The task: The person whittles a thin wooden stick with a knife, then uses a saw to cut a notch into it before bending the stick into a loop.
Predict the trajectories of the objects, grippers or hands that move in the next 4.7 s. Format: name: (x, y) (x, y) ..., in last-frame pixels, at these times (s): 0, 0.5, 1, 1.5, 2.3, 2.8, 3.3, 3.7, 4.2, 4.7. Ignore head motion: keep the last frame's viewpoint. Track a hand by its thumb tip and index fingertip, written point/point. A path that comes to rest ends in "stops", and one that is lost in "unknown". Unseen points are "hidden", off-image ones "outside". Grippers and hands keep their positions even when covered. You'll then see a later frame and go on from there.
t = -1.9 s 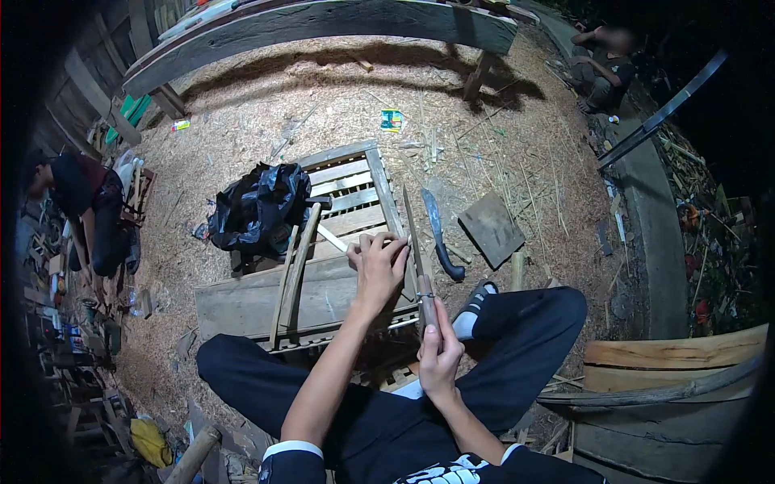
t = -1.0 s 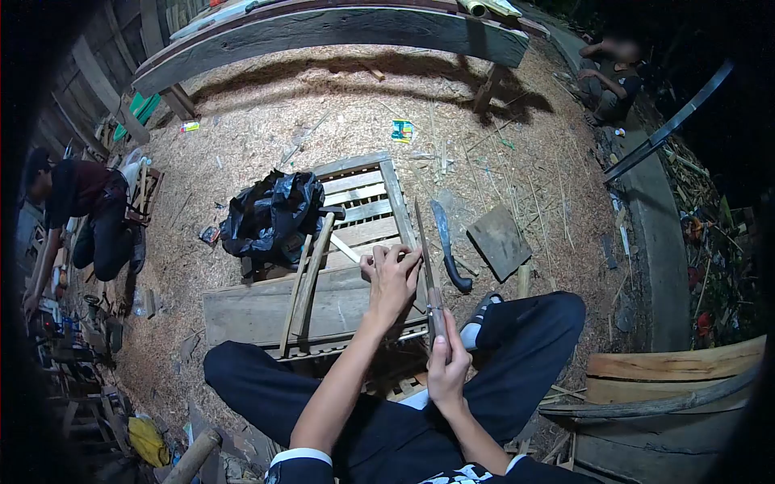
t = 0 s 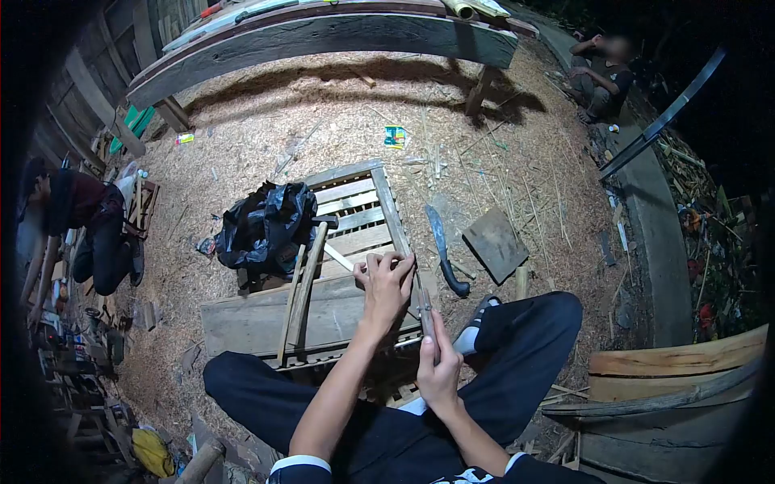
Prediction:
hand saw with wooden handle: (423, 287) (426, 293) (424, 280) (429, 297) (421, 297) (430, 302) (427, 302) (419, 285) (417, 284) (416, 299)
right hand: (427, 335)/(433, 310) (431, 343)/(439, 316) (429, 326)/(435, 302) (438, 343)/(447, 314) (423, 345)/(431, 319) (442, 350)/(448, 323) (436, 349)/(441, 325) (428, 334)/(432, 311) (424, 329)/(430, 304) (419, 345)/(428, 318)

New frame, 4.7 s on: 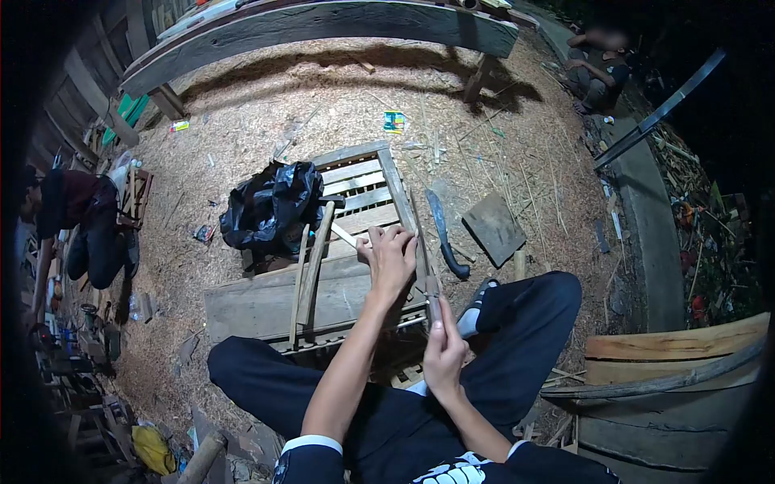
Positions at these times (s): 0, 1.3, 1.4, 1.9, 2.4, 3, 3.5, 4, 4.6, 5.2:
hand saw with wooden handle: (430, 275) (447, 262) (449, 263) (455, 263) (459, 259) (464, 234) (456, 248) (457, 258) (460, 253) (452, 260)
thin wooden stick: (397, 238) (415, 237) (413, 238) (402, 241) (399, 252) (397, 252) (408, 255) (418, 263) (402, 264) (387, 260)
wide grey wooden plank: (315, 299) (315, 299) (315, 299) (315, 299) (321, 303) (325, 298) (328, 292) (333, 287) stops
left hand: (414, 238)/(412, 234) (421, 235)/(415, 229) (415, 242)/(410, 234) (402, 245)/(397, 236) (401, 252)/(397, 246) (399, 256)/(390, 251) (413, 259)/(406, 253) (422, 266)/(416, 258) (429, 257)/(430, 242) (424, 258)/(431, 236)
right hand: (434, 320)/(441, 293) (458, 306)/(457, 285) (460, 307)/(459, 286) (463, 303)/(463, 285) (468, 301)/(471, 278) (436, 272)/(441, 257) (426, 284)/(440, 262) (433, 293)/(447, 274) (464, 293)/(477, 274) (463, 301)/(467, 284)

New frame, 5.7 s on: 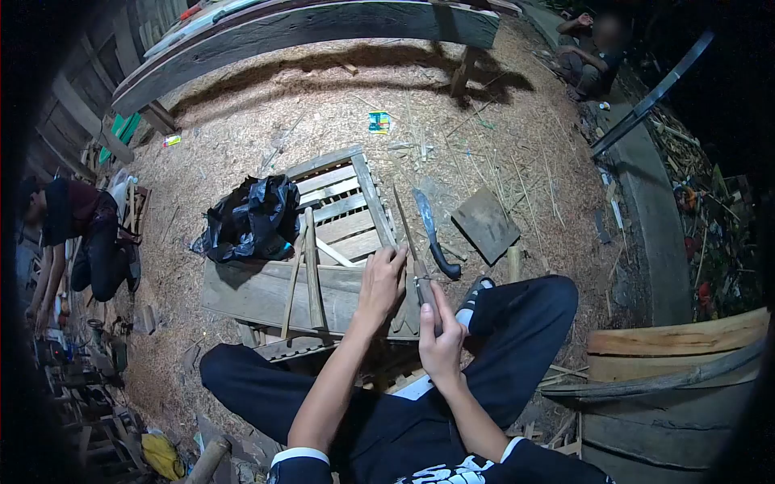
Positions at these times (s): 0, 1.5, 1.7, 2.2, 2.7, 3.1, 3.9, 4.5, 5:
hand saw with wooden handle: (418, 261) (412, 269) (410, 276) (423, 287) (415, 264) (417, 262) (423, 275) (415, 258) (424, 284)
right hand: (425, 304)/(434, 282) (418, 309)/(426, 288) (418, 321)/(426, 293) (432, 326)/(439, 301) (426, 303)/(432, 283) (429, 306)/(434, 284) (435, 316)/(440, 293) (427, 297)/(430, 277) (435, 318)/(440, 293)

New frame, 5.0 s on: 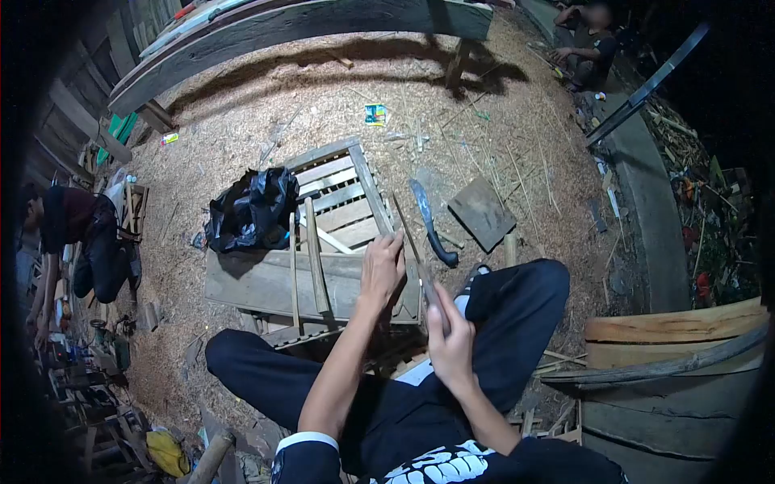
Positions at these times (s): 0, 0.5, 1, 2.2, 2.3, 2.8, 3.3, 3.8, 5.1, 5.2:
hand saw with wooden handle: (421, 266) (426, 270) (415, 242) (423, 269) (408, 235) (419, 260) (423, 270) (422, 260) (417, 247) (422, 264)
right hand: (432, 300)/(437, 276) (438, 310)/(443, 286) (425, 274)/(426, 256) (436, 306)/(438, 283) (419, 264)/(422, 244) (433, 294)/(438, 273) (437, 307)/(441, 285) (431, 298)/(435, 276) (428, 279)/(432, 259) (435, 304)/(438, 283)

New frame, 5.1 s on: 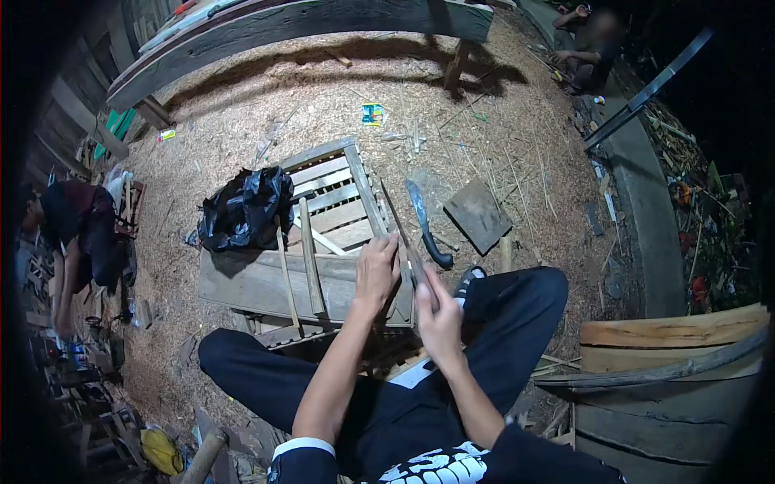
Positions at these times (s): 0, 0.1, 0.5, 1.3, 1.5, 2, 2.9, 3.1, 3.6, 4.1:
hand saw with wooden handle: (411, 250) (415, 268) (405, 239) (406, 239) (415, 265) (418, 272) (413, 254) (420, 275) (411, 251) (404, 237)
right hand: (421, 283)/(425, 263) (428, 308)/(431, 286) (416, 268)/(420, 250) (419, 279)/(424, 261) (427, 303)/(431, 282) (427, 308)/(433, 284) (424, 288)/(428, 269) (431, 313)/(436, 292) (423, 284)/(428, 265) (415, 266)/(420, 249)

